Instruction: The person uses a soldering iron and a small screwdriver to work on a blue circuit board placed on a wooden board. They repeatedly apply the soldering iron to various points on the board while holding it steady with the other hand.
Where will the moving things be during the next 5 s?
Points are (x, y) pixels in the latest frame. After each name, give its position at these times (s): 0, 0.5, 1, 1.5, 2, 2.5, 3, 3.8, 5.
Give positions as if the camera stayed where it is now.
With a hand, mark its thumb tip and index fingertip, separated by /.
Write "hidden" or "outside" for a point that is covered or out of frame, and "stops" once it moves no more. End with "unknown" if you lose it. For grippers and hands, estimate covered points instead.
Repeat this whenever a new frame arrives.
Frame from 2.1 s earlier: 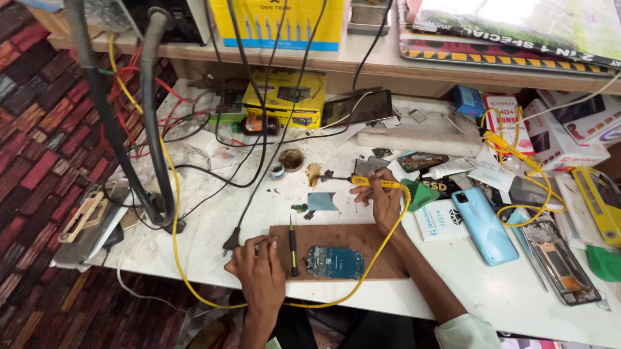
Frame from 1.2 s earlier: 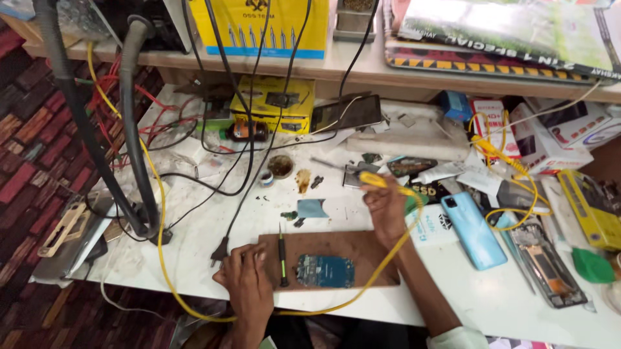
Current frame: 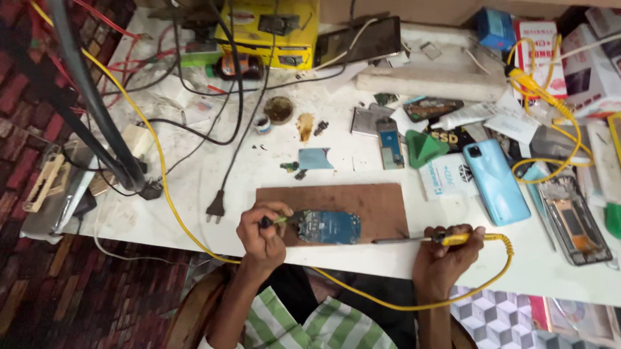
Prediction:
yellow soldering iron: (449, 239) (452, 241) (448, 242) (442, 241) (437, 244) (439, 245) (439, 244) (442, 246) (446, 241)
small black and green screwdriver: (278, 220) (289, 216) (293, 216) (291, 219) (296, 222) (296, 216) (298, 217) (294, 212) (304, 239)
blue circuit board: (329, 227) (329, 227) (329, 223) (326, 225) (324, 227) (325, 225) (330, 220) (327, 223) (319, 215)
left hand: (268, 226)/(271, 213) (284, 210)/(286, 205) (296, 223)/(294, 208) (306, 217)/(295, 207) (313, 217)/(296, 211) (312, 213)/(295, 202) (316, 214)/(296, 208) (310, 209)/(295, 198) (311, 234)/(311, 234)
right hand: (487, 233)/(460, 236) (491, 236)/(463, 236) (483, 232)/(458, 239) (477, 229)/(456, 239) (472, 229)/(452, 243) (472, 232)/(451, 245) (477, 233)/(457, 243) (477, 236)/(457, 245) (479, 233)/(461, 242)

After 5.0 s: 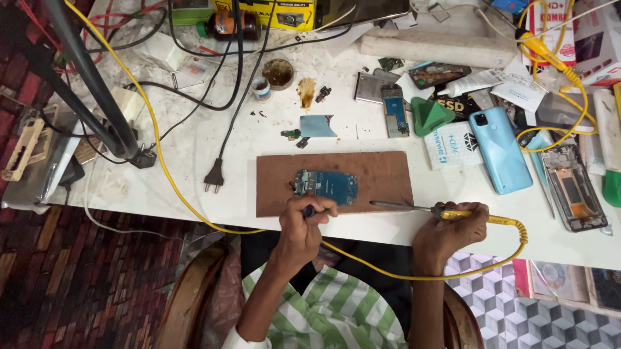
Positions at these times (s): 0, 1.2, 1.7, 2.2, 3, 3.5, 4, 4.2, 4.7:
small black and green screwdriver: (309, 210) (283, 175) (296, 170) (307, 162) (313, 163) (298, 150) (303, 164) (300, 162) (291, 158)
blue circuit board: (325, 186) (332, 183) (332, 184) (331, 182) (329, 181) (316, 199) (333, 179) (330, 183) (326, 182)
left hand: (315, 205)/(316, 206) (276, 168)/(281, 168) (302, 165)/(300, 162) (316, 165)/(315, 151) (315, 168)/(320, 154) (300, 153)/(309, 146) (304, 163)/(310, 151) (302, 160)/(311, 146) (297, 157)/(307, 144)
right hand: (483, 205)/(465, 214) (487, 205)/(462, 210) (489, 204)/(461, 207) (488, 207)/(460, 208) (491, 216)/(465, 217) (500, 219)/(472, 221) (497, 213)/(470, 217) (496, 211)/(467, 213) (490, 210)/(461, 212)

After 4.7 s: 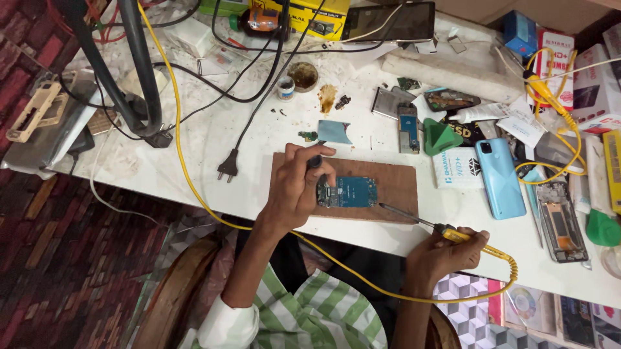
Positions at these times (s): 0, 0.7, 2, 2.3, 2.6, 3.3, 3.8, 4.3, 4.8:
small black and green screwdriver: (315, 164) (331, 154) (319, 171) (319, 167) (317, 164) (319, 164) (320, 167) (298, 207) (295, 196)
left hand: (322, 164)/(332, 152) (326, 162)/(340, 146) (321, 166)/(329, 157) (323, 164)/(329, 154) (321, 163)/(328, 152) (322, 166)/(329, 153) (325, 168)/(333, 157) (293, 239)/(318, 226) (273, 233)/(302, 208)
right hand: (489, 236)/(461, 236) (490, 242)/(461, 242) (487, 247)/(457, 243) (481, 245)/(450, 242) (484, 248)/(452, 245) (482, 238)/(448, 236) (479, 240)/(447, 238) stops

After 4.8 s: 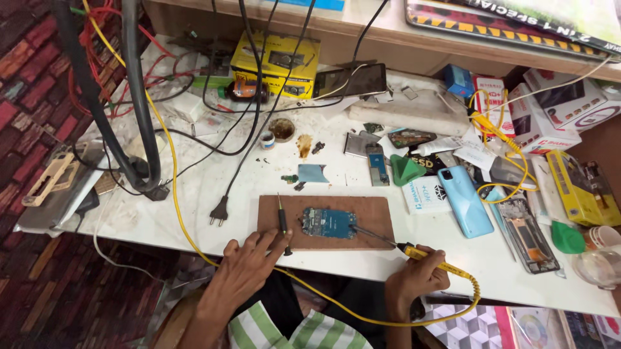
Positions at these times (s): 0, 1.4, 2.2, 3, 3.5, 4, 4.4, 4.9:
yellow soldering iron: (412, 252) (417, 254) (409, 249) (424, 256) (438, 257) (440, 262) (447, 263) (446, 262)
small black and green screwdriver: (282, 222) (282, 222) (282, 222) (282, 227) (291, 231) (307, 249) (353, 222) (321, 214)
blue circuit board: (329, 223) (329, 223) (329, 223) (329, 223) (329, 223) (339, 227) (353, 225) (324, 222)
left hand: (261, 259)/(285, 232) (239, 316)/(247, 301) outside (277, 258)/(291, 241) (277, 231)/(290, 224) (311, 244)/(315, 243) (348, 223)/(357, 218) (318, 210)/(323, 208)
right hand: (442, 251)/(416, 251) (450, 257)/(423, 254) (443, 250)/(417, 248) (458, 259)/(434, 259) (469, 262)/(445, 262) (470, 266)/(444, 267) (475, 268)/(449, 272) (473, 269)/(448, 267)

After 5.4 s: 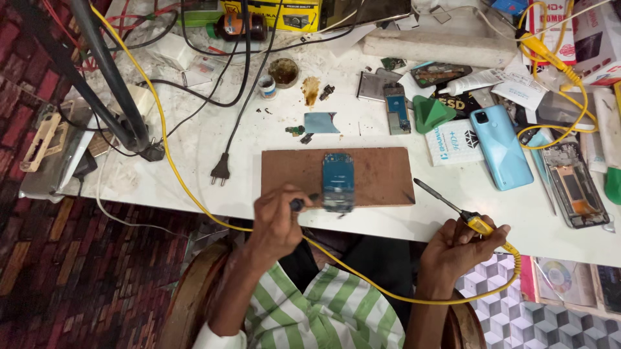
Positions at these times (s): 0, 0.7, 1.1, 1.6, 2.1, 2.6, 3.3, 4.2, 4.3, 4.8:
yellow soldering iron: (476, 223) (481, 223) (480, 221) (482, 220) (481, 220) (467, 217) (451, 208) (445, 210) (445, 210) (437, 205)
small black and green screwdriver: (305, 201) (352, 145) (321, 172) (330, 182) (297, 171) (283, 170) (297, 159) (329, 144) (315, 151) (294, 171)
blue circuit board: (338, 182) (372, 176) (365, 182) (360, 182) (328, 176) (331, 179) (325, 176) stops
left hand: (299, 196)/(306, 195) (347, 153)/(356, 143) (314, 170)/(322, 169) (320, 190)/(331, 179) (290, 171)/(293, 172) (274, 166)/(280, 167) (282, 148)/(289, 151) (317, 132)/(323, 136) (303, 142)/(309, 146) (279, 154)/(287, 162)
right hand: (511, 231)/(481, 227) (512, 228)/(482, 230) (511, 228)/(482, 228) (511, 227)/(484, 225) (510, 226)/(482, 222) (512, 223)/(480, 220) (491, 209)/(463, 209) (487, 209)/(457, 211) (486, 207)/(456, 210) (475, 200)/(446, 207)

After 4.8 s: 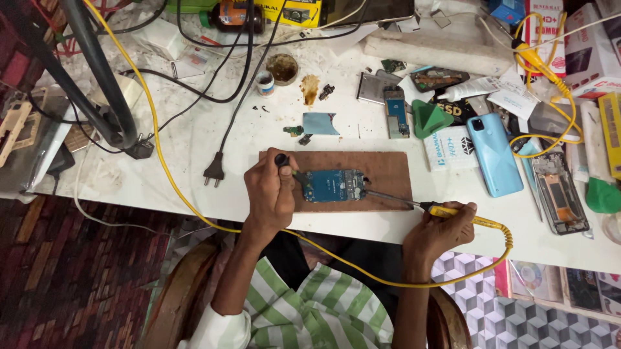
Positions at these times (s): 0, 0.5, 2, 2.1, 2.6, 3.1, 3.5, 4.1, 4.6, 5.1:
yellow soldering iron: (438, 210) (442, 214) (436, 217) (431, 215) (444, 222) (454, 169) (400, 102) (369, 104) (364, 110) (366, 109)
small black and green screwdriver: (293, 172) (290, 170) (289, 167) stops
left hand: (286, 159)/(293, 167) (283, 159)/(290, 165) (282, 155)/(289, 162) (281, 155)/(290, 162) (277, 152)/(285, 159) (285, 152)/(292, 156) (278, 149)/(287, 154) stops
right hand: (475, 207)/(446, 213) (478, 210)/(454, 216) (481, 216)/(446, 216) (473, 211)/(437, 215) (489, 227)/(460, 230) (495, 178)/(463, 165) (420, 110)/(406, 96) (379, 111)/(371, 93) (374, 116)/(364, 100) (378, 112)/(366, 100)

